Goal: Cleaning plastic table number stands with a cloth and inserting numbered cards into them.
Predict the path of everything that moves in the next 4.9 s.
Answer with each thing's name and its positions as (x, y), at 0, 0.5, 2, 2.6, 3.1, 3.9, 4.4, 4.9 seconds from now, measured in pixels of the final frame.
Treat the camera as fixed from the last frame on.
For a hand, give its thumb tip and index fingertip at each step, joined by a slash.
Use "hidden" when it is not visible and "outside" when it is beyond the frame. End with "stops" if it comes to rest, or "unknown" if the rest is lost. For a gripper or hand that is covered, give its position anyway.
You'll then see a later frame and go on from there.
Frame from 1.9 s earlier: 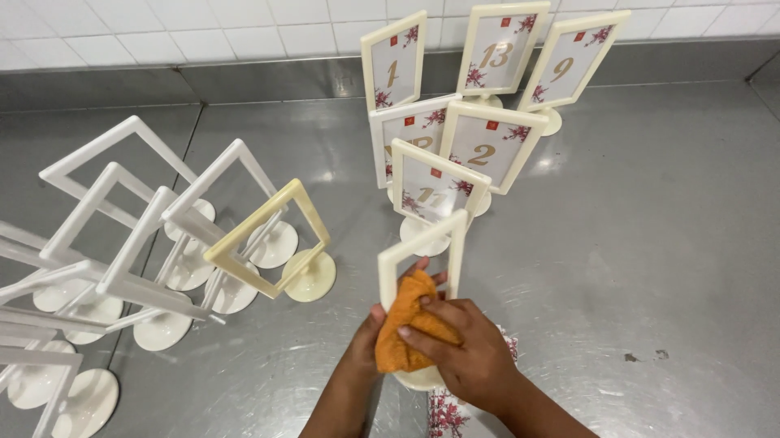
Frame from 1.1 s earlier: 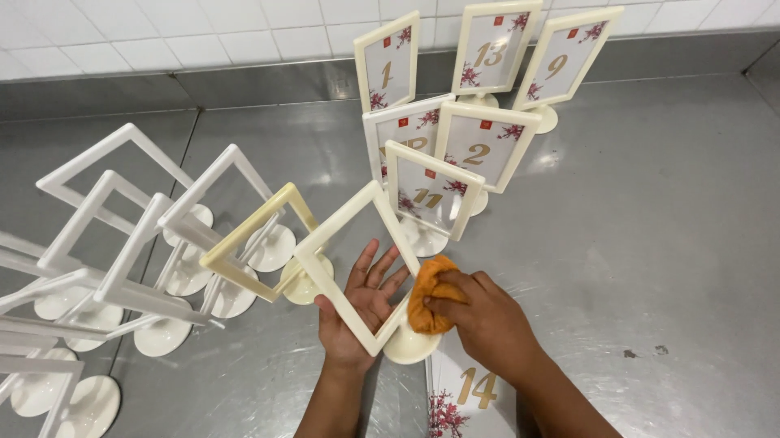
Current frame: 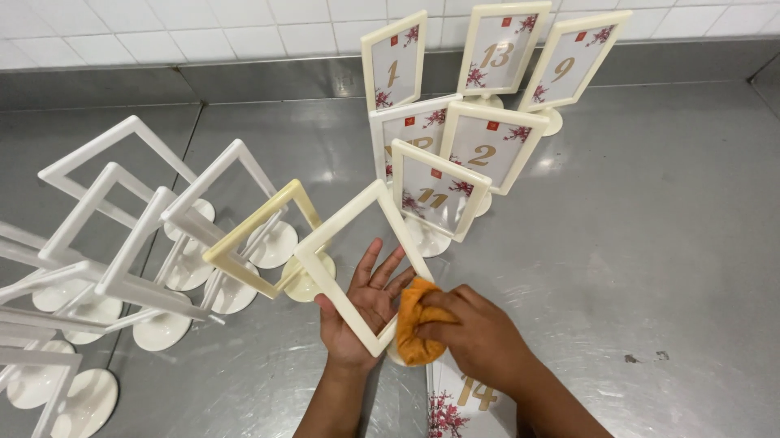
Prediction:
cream plastic frame stand: (368, 277) (374, 281) (442, 219) stops
orange cloth: (419, 321) (504, 257) (528, 274) (528, 274) (528, 274) (524, 275) (455, 295) (464, 302)
clear plastic sheet: hidden hidden hidden (473, 383) (480, 371) (434, 320) (443, 333) (440, 332)
left hand: (317, 300)/(379, 241) (330, 307)/(380, 237) (407, 294)/(393, 233) (472, 377)/(463, 316) (448, 311)/(440, 318) (400, 294)/(439, 261) (426, 323)/(473, 290) (411, 316)/(470, 297)
right hand: (438, 330)/(419, 330) (499, 292)/(506, 261) (473, 274)/(485, 223) (485, 380)/(477, 327) (492, 314)/(490, 318) (544, 290)/(534, 247) (464, 334)/(461, 312) (468, 321)/(470, 310)

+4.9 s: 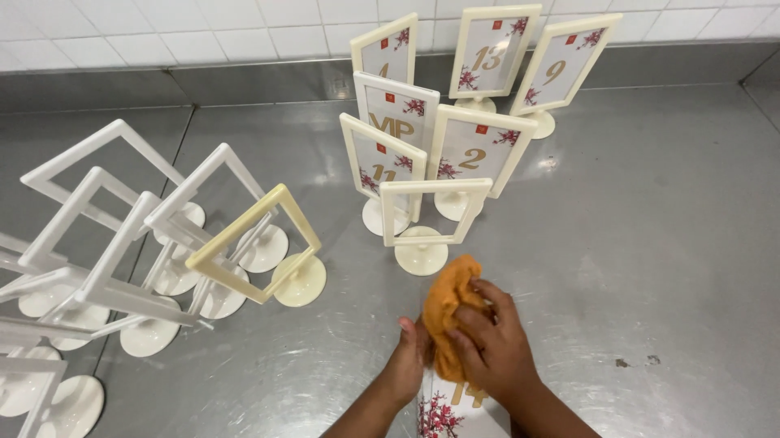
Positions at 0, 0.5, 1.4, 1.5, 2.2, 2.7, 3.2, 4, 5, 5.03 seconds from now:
orange cloth: (450, 310) (435, 314) (436, 313) (411, 336) (421, 343) (421, 342) (426, 338) (533, 277) (538, 297) (538, 297)
clear plastic sheet: (429, 338) (420, 335) (419, 329) (413, 330) (421, 333) (415, 330) (419, 332) (439, 339) (435, 333) (435, 333)
left hand: (398, 322)/(460, 303) (385, 309)/(451, 300) (385, 296)/(451, 288) (375, 292)/(435, 274) (380, 293)/(440, 272) (375, 293)/(433, 273) (383, 291)/(444, 276) (407, 302)/(466, 294) (425, 336)/(447, 280) (424, 329)/(445, 280)
right hand: (457, 328)/(459, 316) (438, 343)/(434, 319) (457, 340)/(437, 322) (434, 364)/(411, 350) (442, 361)/(421, 356) (442, 364)/(419, 360) (446, 359)/(427, 355) (543, 298)/(532, 262) (439, 370)/(426, 334) (438, 372)/(424, 337)

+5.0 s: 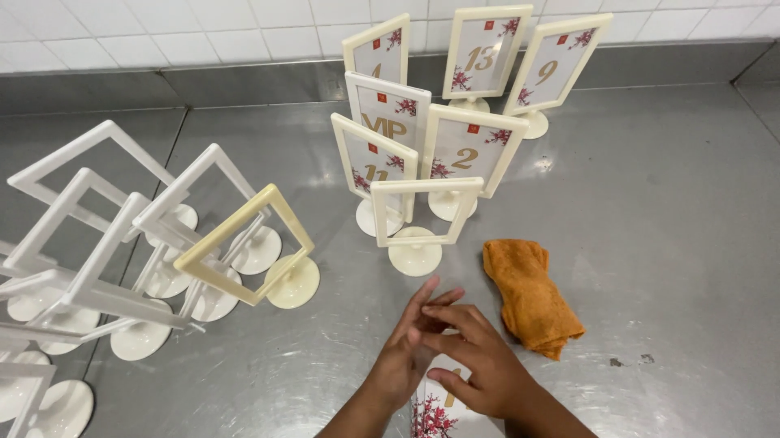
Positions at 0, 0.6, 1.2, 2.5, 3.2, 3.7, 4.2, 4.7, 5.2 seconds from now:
orange cloth: (530, 296) (509, 274) (412, 338) (471, 291) (414, 337) (417, 340) (418, 338) (420, 332) (428, 316)
clear plastic sheet: (428, 333) (418, 328) (412, 331) (439, 331) (412, 329) (410, 329) (410, 328) (414, 325) (418, 323)
left hand: (416, 329)/(438, 280) (413, 301)/(432, 277) (365, 302)/(428, 273) (408, 320)/(453, 296) (371, 298)/(423, 268) (374, 293)/(417, 265) (373, 289)/(418, 261) (378, 292)/(424, 266) (388, 294)/(434, 272)
right hand: (430, 373)/(417, 338) (522, 309)/(511, 266) (440, 365)/(410, 357) (493, 328)/(471, 297) (443, 361)/(413, 353) (445, 358)/(415, 354) (444, 359)/(414, 357) (430, 365)/(418, 348) (434, 333)/(427, 314)

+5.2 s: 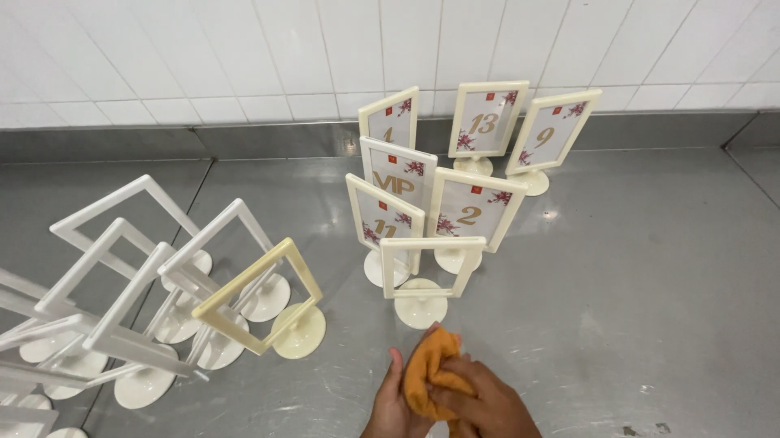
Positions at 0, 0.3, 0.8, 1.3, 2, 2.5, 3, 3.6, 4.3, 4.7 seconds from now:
cream plastic frame stand: (428, 277) (428, 277) (428, 277) (428, 277) (428, 277) (428, 277) (418, 289) (422, 323) (427, 329) (430, 331)
orange cloth: (431, 374) (472, 349) (493, 340) (496, 335) (514, 352) stops
clear plastic sheet: (422, 380) (443, 375) (455, 361) (448, 363) (467, 371) (529, 345) (531, 327) (583, 381) stops
left hand: (392, 348)/(438, 326) (410, 354)/(461, 336) (422, 367)/(469, 345) (432, 361)/(443, 334) (454, 381)/(474, 358) (386, 312)/(362, 285) (384, 311)/(388, 298) (370, 339)/(386, 327) stops
right hand: (438, 390)/(431, 369) (501, 379)/(473, 349) (516, 368)/(488, 338) (497, 368)/(485, 341) (481, 365)/(478, 327) (532, 340)/(528, 324) (537, 335)/(538, 330) (577, 354)/(582, 349) stops

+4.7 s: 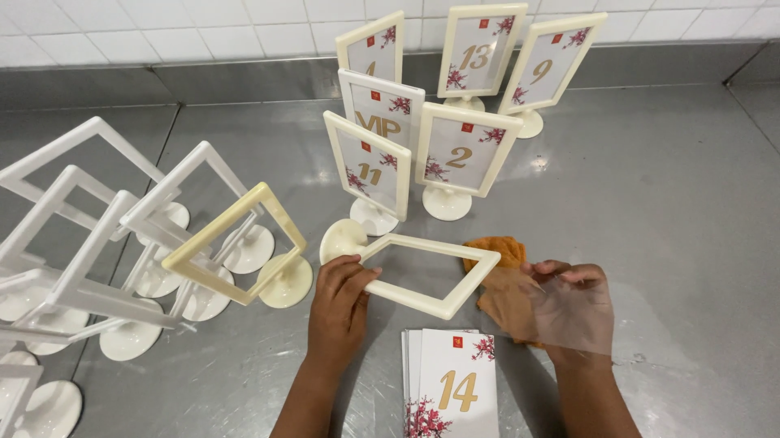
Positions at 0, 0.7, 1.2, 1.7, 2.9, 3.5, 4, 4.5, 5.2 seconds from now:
cream plastic frame stand: (418, 270) (426, 280) (431, 288) (436, 289) (445, 280) (439, 278) (445, 259) (438, 220) (438, 220)
clear plastic sheet: (565, 314) (535, 302) (497, 289) (466, 288) (448, 271) (440, 269) (447, 252) (440, 212) (440, 212)
number 14 card: (457, 391) (457, 391) (457, 391) (457, 391) (457, 391) (457, 391) (457, 391) (457, 391) (447, 370)
left hand: (362, 285)/(378, 272) (371, 288)/(385, 270) (377, 292)/(391, 267) (384, 294)/(395, 281) (411, 284)/(408, 279) (403, 286)/(405, 282) (400, 282)/(397, 259) (419, 282)/(380, 235) (428, 323)/(415, 323)
right hand: (561, 288)/(567, 281) (536, 294)/(531, 287) (543, 291)/(605, 265) (541, 294)/(530, 285) (468, 296)/(465, 287) (460, 295)/(459, 294) (478, 288)/(494, 261) (455, 289)/(472, 236) (459, 331)/(462, 318)

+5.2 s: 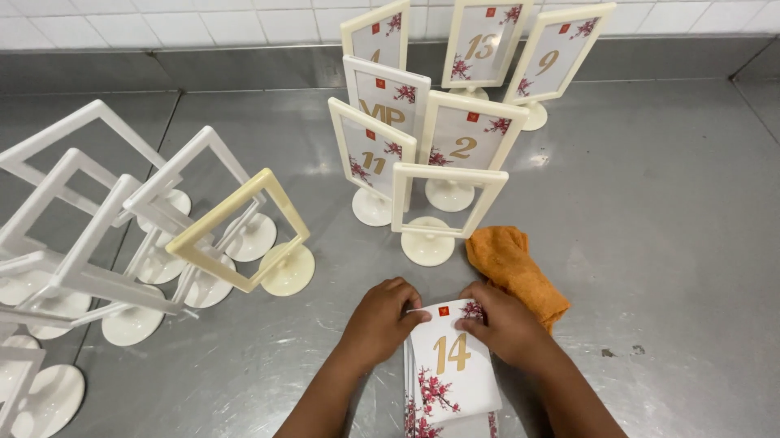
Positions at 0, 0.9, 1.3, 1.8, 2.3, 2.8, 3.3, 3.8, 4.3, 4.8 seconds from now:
orange cloth: (514, 271) (499, 257) (452, 270) (452, 280) (424, 307) (414, 324) (417, 328) (416, 323) (447, 285) (473, 269)
number 14 card: (452, 356) (420, 290) (437, 307) (434, 301) (431, 285) (416, 279) (412, 273) (401, 271) (445, 289) (443, 290)
left hand: (429, 314)/(417, 314) (375, 267)/(435, 261) (400, 287)/(453, 284) (414, 298)/(462, 289) (389, 282)/(445, 282) (368, 277)/(436, 267) (362, 274)/(431, 261) (347, 274)/(409, 256) (392, 291)/(443, 287) (411, 300)/(464, 279)
right hand: (460, 323)/(463, 309) (497, 295)/(499, 254) (480, 307)/(463, 272) (478, 317)/(456, 291) (457, 340)/(425, 323) (443, 357)/(403, 350) (429, 364)/(405, 360) (445, 349)/(412, 346) (464, 326)/(439, 316) (486, 314)/(470, 289)

